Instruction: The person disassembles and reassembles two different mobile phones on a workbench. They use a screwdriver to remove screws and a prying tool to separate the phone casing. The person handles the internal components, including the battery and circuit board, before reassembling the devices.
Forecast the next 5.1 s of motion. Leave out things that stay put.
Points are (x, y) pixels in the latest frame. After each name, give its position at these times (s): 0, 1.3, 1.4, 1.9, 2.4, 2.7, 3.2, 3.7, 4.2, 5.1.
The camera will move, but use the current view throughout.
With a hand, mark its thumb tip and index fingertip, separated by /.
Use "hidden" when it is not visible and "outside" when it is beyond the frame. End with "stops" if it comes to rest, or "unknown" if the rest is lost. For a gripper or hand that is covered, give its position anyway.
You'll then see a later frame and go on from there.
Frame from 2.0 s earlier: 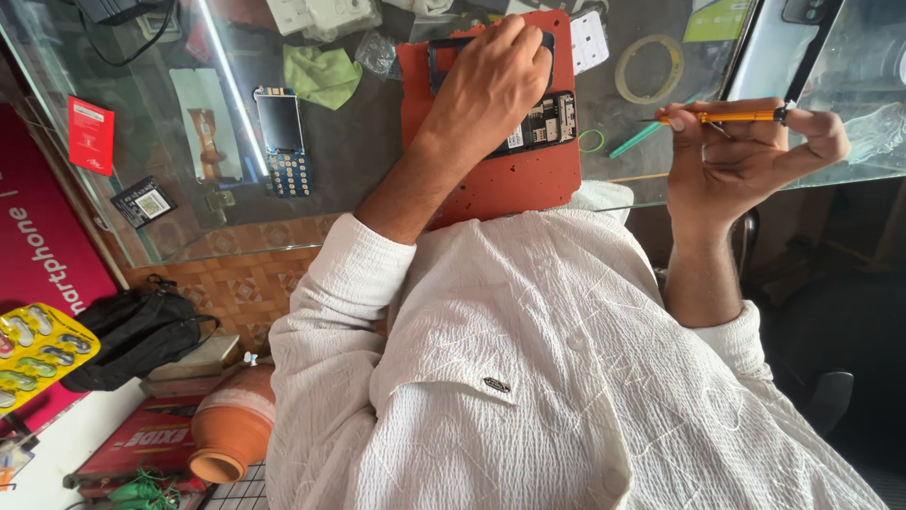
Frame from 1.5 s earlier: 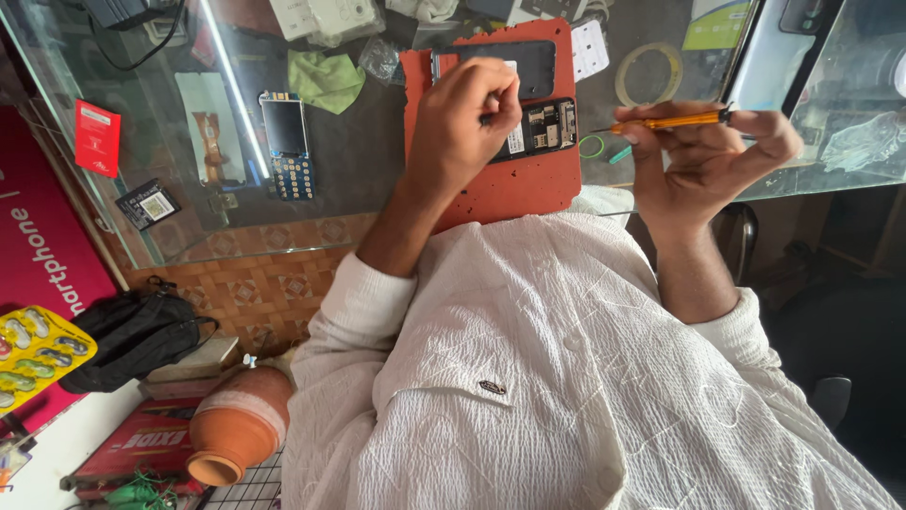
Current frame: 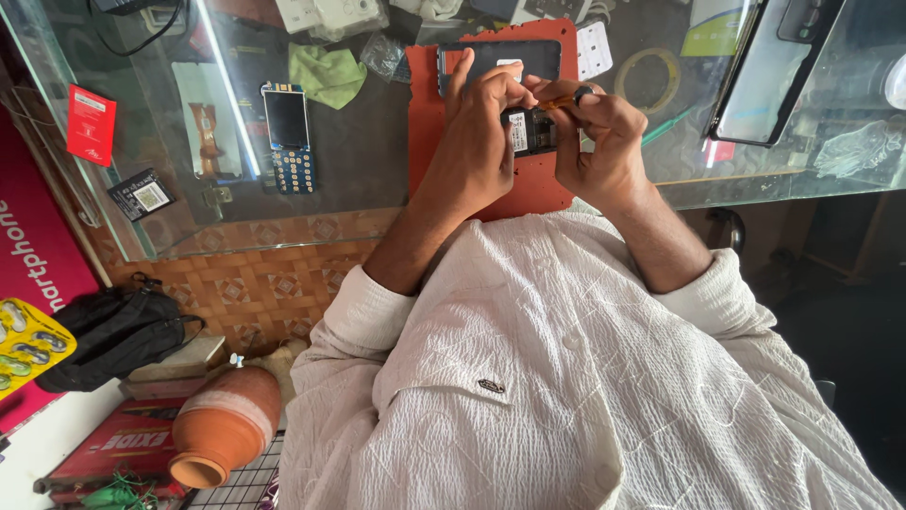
orange screwdriver: (559, 101) (549, 102) (544, 97) (539, 101) (542, 108) (542, 110) (604, 84) (702, 107) (665, 127) (604, 174)
left hand: (507, 124)/(518, 75) (533, 161)/(491, 111) (532, 162)/(491, 108) (535, 162)/(491, 109) (533, 161)/(493, 110) (530, 161)/(494, 112) (525, 130)/(509, 101) (536, 73)/(529, 84) (522, 106)/(508, 93) (548, 174)/(515, 183)
right hand: (559, 109)/(590, 99) (532, 112)/(572, 95) (532, 103)/(569, 82) (533, 108)/(559, 92) (520, 108)/(554, 106) (518, 99)/(555, 105) (568, 93)/(647, 75) (655, 105)/(757, 102) (623, 130)/(720, 122) (570, 169)/(658, 183)

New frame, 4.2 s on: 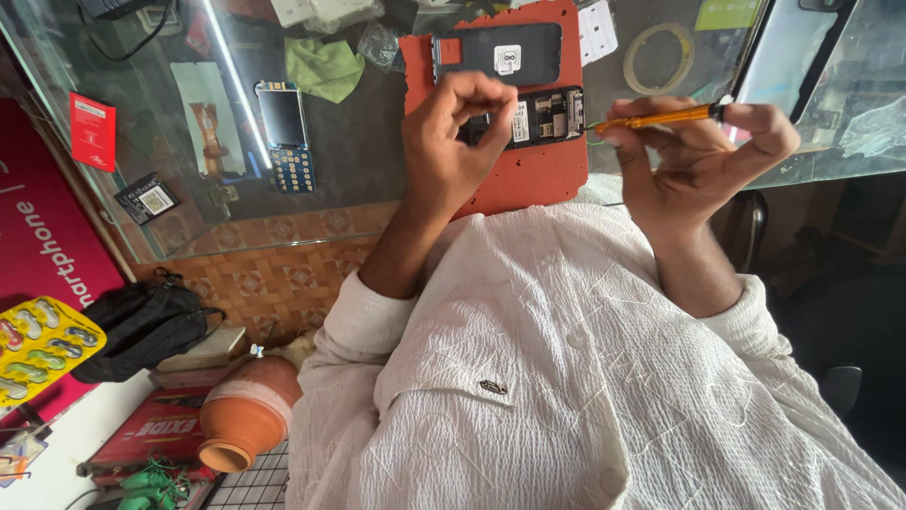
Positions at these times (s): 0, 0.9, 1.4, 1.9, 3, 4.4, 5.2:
orange screwdriver: (662, 118) (598, 170) (551, 142) (551, 134) (532, 156) (531, 156) (549, 143)
dark phone back cover: (497, 57) (497, 57) (497, 57) (497, 57) (497, 57) (497, 57) (515, 53)
left hand: (514, 101)/(498, 88) (543, 169)/(509, 180) (527, 146)/(515, 129) (514, 148)/(519, 126) (524, 147)/(501, 100) (525, 143)/(509, 89) (508, 56)/(501, 59)
right hand: (621, 122)/(719, 112) (564, 165)/(652, 180) (553, 149)/(571, 137) (554, 145)/(578, 130) (526, 159)/(550, 159) (535, 158)/(548, 168) (531, 146)/(560, 146)

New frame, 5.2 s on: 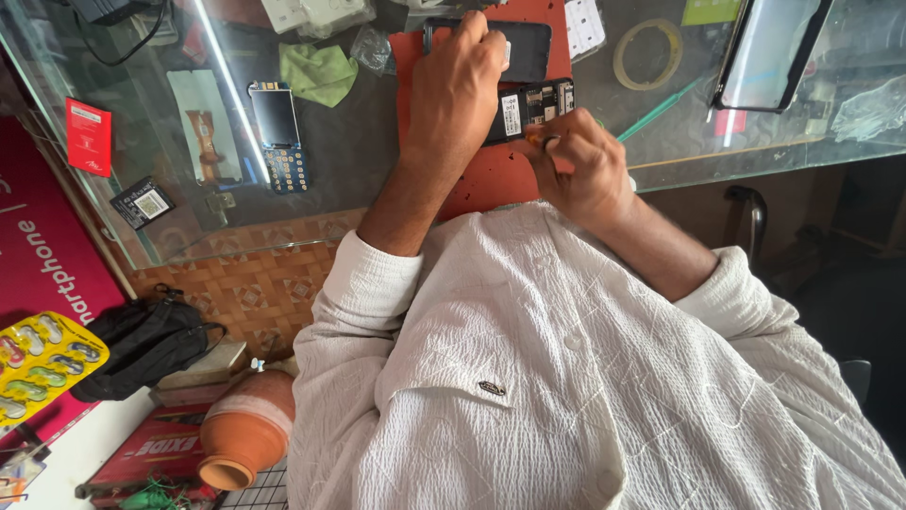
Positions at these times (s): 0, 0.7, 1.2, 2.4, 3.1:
orange screwdriver: (539, 140) (669, 10) (667, 44) stops
dark phone back cover: (503, 51) (507, 53) (497, 54) (477, 54) (477, 54)
left hand: (495, 55)/(489, 58) (501, 53)/(494, 40) (475, 53)/(471, 49) (531, 166)/(512, 133) (526, 182)/(515, 125)
right hand: (522, 144)/(550, 142) (645, 79)/(661, 42) (553, 105)/(558, 84) (536, 131)/(540, 121) (543, 138)/(542, 120)

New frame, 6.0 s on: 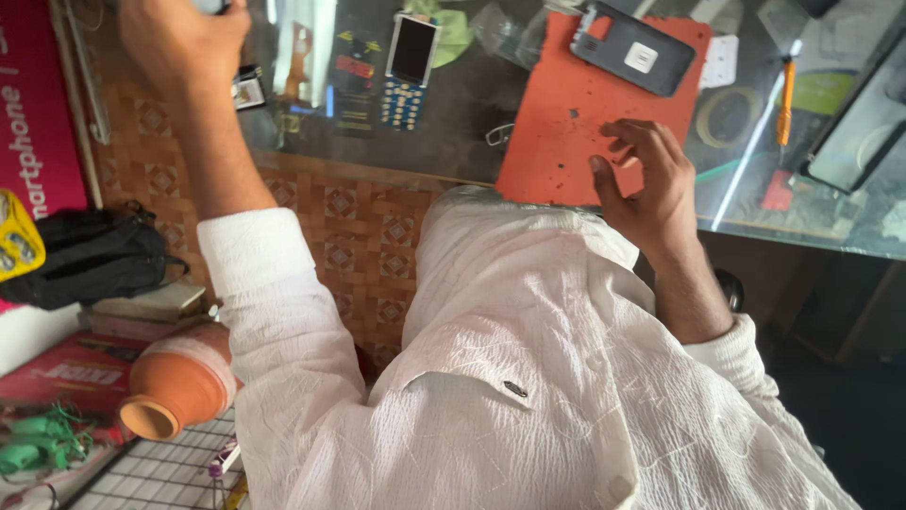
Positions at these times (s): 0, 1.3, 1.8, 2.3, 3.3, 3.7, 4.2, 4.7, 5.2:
black keypad phone: (210, 6) (623, 152) (624, 146) (613, 136) (595, 130) (630, 153) (664, 194) (679, 208) (674, 204)
dark phone back cover: (633, 51) (633, 51) (633, 51) (633, 51) (595, 123) (623, 151) (655, 195) (670, 212) (664, 209)
red phone battery: hidden (760, 126) (622, 169) (597, 168) hidden hidden hidden hidden hidden
left hand: outside (595, 107)/(642, 119) (597, 106)/(644, 126) (608, 110)/(622, 127) (608, 121)/(616, 87) (637, 157)/(650, 133) (670, 204)/(683, 202) (655, 246)/(663, 232) (615, 243)/(626, 235)
right hand: (598, 159)/(609, 130) (762, 141)/(730, 138) (626, 185)/(657, 146) (610, 186)/(621, 144) (572, 221)/(616, 129) (602, 222)/(676, 98) (703, 173)/(683, 149) (691, 210)/(673, 191) (691, 219)/(695, 185)

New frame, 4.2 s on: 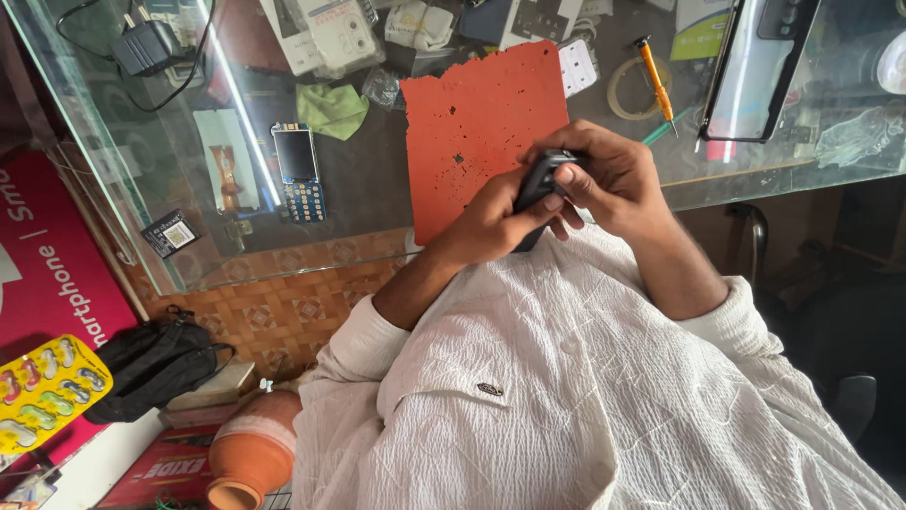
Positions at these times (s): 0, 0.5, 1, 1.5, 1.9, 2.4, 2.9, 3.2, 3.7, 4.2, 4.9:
orange screwdriver: (657, 81) (657, 81) (657, 81) (657, 81) (657, 81) (657, 81) (657, 81) (669, 29) (684, 54) stops
black keypad phone: (539, 195) (558, 203) (555, 200) (598, 178) (745, 196) (599, 166) (624, 89) (624, 83) hidden hidden (616, 105)
dark phone back cover: (539, 195) (558, 206) (554, 204) (598, 180) (746, 196) (601, 166) hidden hidden hidden hidden hidden
blue circuit board with screen: (297, 171) (297, 171) (297, 171) (297, 171) (297, 171) (297, 171) (297, 171) (297, 145) (371, 151) (447, 142) (476, 119)
white keypad membrane: (576, 67) (576, 67) (576, 67) (576, 67) (576, 67) (576, 67) (576, 67) (576, 67) (576, 67) (572, 74) (554, 151)
left hand: (558, 198)/(573, 190) (566, 236)/(574, 219) (535, 243)/(543, 232) (567, 205)/(591, 194) (577, 179)/(573, 165) (562, 214)/(580, 199) (357, 137)/(317, 125) (328, 151)/(271, 134) (380, 151)/(372, 130) (461, 147)/(447, 123) (485, 166)/(455, 84)
right hand: (566, 166)/(545, 147) (558, 207)/(544, 191) (564, 214)/(561, 179) (659, 169)/(653, 155) (809, 168)/(781, 162) (636, 149)/(611, 124) (617, 115)/(654, 59) (621, 105)/(648, 51) (580, 74)/(585, 50) (579, 80)/(585, 64) (564, 145)/(579, 167)

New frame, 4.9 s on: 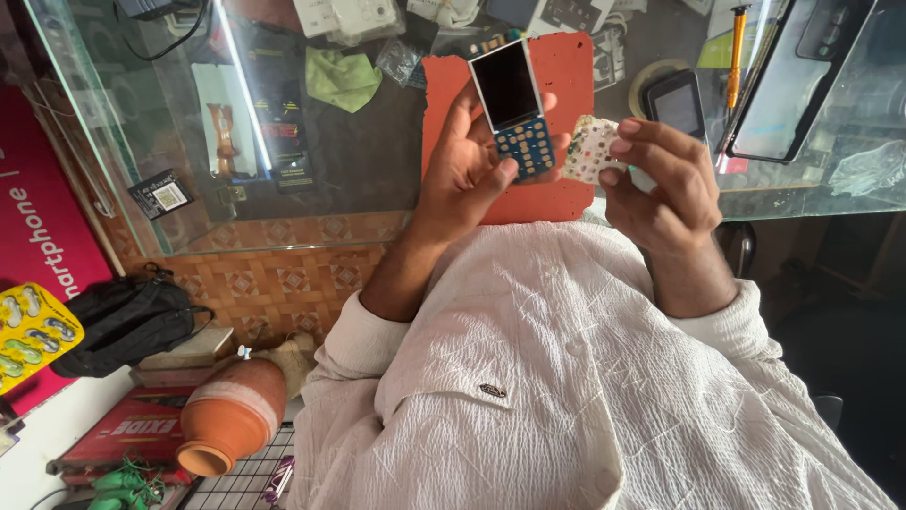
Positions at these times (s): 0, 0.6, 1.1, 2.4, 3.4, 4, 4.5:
blue circuit board with screen: (512, 108) (520, 107) (513, 103) (526, 110) stops
white keypad membrane: (595, 150) (581, 134) (562, 138) (550, 157) stops
left hand: (515, 158)/(492, 68) (527, 169)/(504, 83) (526, 158)/(497, 74) (532, 165)/(514, 85) (531, 162)/(517, 89) (528, 162)/(513, 90) (523, 164)/(503, 88)
right hand: (602, 145)/(617, 170) (585, 144)/(597, 115) (597, 137)/(592, 140) (573, 145)/(587, 136) (565, 145)/(579, 136) (561, 143)/(575, 141) (569, 148)/(580, 111)

